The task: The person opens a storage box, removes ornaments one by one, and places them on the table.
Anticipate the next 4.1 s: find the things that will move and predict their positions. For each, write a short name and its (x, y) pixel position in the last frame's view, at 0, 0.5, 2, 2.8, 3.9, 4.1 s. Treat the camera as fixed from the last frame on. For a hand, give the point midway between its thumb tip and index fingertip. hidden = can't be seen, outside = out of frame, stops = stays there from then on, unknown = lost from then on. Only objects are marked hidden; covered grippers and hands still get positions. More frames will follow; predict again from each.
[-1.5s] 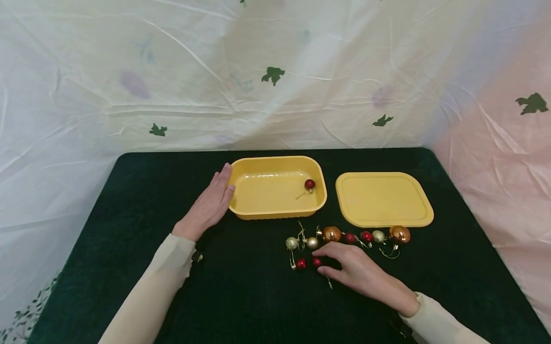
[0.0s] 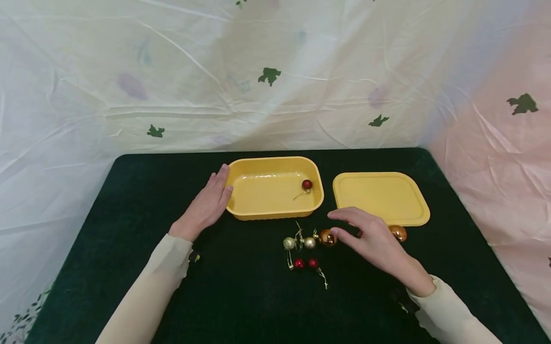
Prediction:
left hand: (231, 176) (233, 169) (309, 177) (310, 183) (305, 181) unknown
right hand: (330, 225) (327, 206) (320, 210) unknown

